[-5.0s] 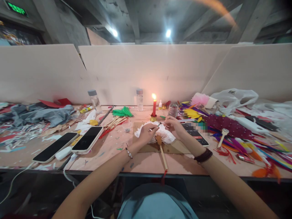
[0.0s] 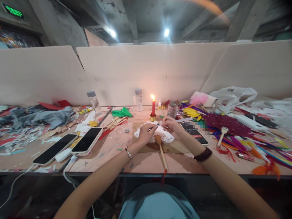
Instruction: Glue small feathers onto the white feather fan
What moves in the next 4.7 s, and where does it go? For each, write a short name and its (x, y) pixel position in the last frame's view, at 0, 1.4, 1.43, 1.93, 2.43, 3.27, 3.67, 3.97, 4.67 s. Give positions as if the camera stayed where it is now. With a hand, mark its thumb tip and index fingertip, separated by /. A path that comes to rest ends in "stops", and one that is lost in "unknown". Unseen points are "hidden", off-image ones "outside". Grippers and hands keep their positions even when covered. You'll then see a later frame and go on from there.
translucent glue stick: (177, 121) (170, 166) (169, 167) (166, 171) (166, 170) stops
left hand: (157, 126)/(158, 129) (152, 120)/(155, 121) (152, 120)/(155, 121) (155, 119)/(159, 119) (155, 120)/(161, 118) (155, 121)/(158, 121) stops
right hand: (160, 119)/(158, 118) (160, 150)/(155, 148) (160, 151)/(155, 150) (162, 157)/(153, 151) (162, 156)/(154, 152) (163, 158)/(153, 150) (165, 155)/(155, 152) (165, 155)/(155, 152) (164, 153)/(155, 151)

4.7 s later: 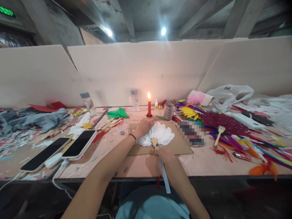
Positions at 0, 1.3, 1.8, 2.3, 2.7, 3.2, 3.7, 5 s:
translucent glue stick: (164, 173) (165, 174) (170, 154) (162, 130) (161, 131) (165, 129) (167, 125) hidden
left hand: (151, 123)/(155, 121) (152, 124)/(152, 126) (151, 124)/(152, 126) (152, 125)/(152, 127) (152, 125)/(153, 125) (153, 124)/(155, 124) (156, 125)/(161, 123) (154, 128)/(155, 128)
right hand: (160, 155)/(151, 154) (162, 159)/(151, 154) (161, 142)/(157, 141) (157, 128)/(157, 123) (155, 129)/(156, 125) (159, 126)/(160, 122) (159, 121)/(160, 118) unknown

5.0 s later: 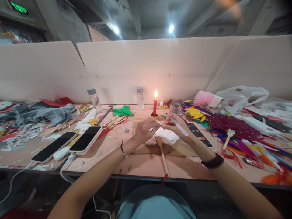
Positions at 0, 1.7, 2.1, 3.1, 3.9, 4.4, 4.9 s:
translucent glue stick: hidden (178, 124) (187, 101) hidden (184, 126) (184, 125) (182, 125)

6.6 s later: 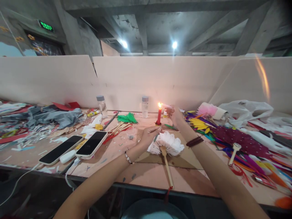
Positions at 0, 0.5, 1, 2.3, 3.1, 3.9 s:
translucent glue stick: (172, 108) (172, 108) (173, 107) (185, 131) stops
left hand: (163, 129)/(163, 132) (163, 129)/(163, 132) (162, 128)/(162, 132) (167, 136)/(168, 141) stops
right hand: (168, 104)/(167, 103) (168, 103)/(167, 103) (177, 102)/(172, 105) (177, 127)/(180, 130) (175, 130)/(178, 131) (174, 130)/(176, 130)

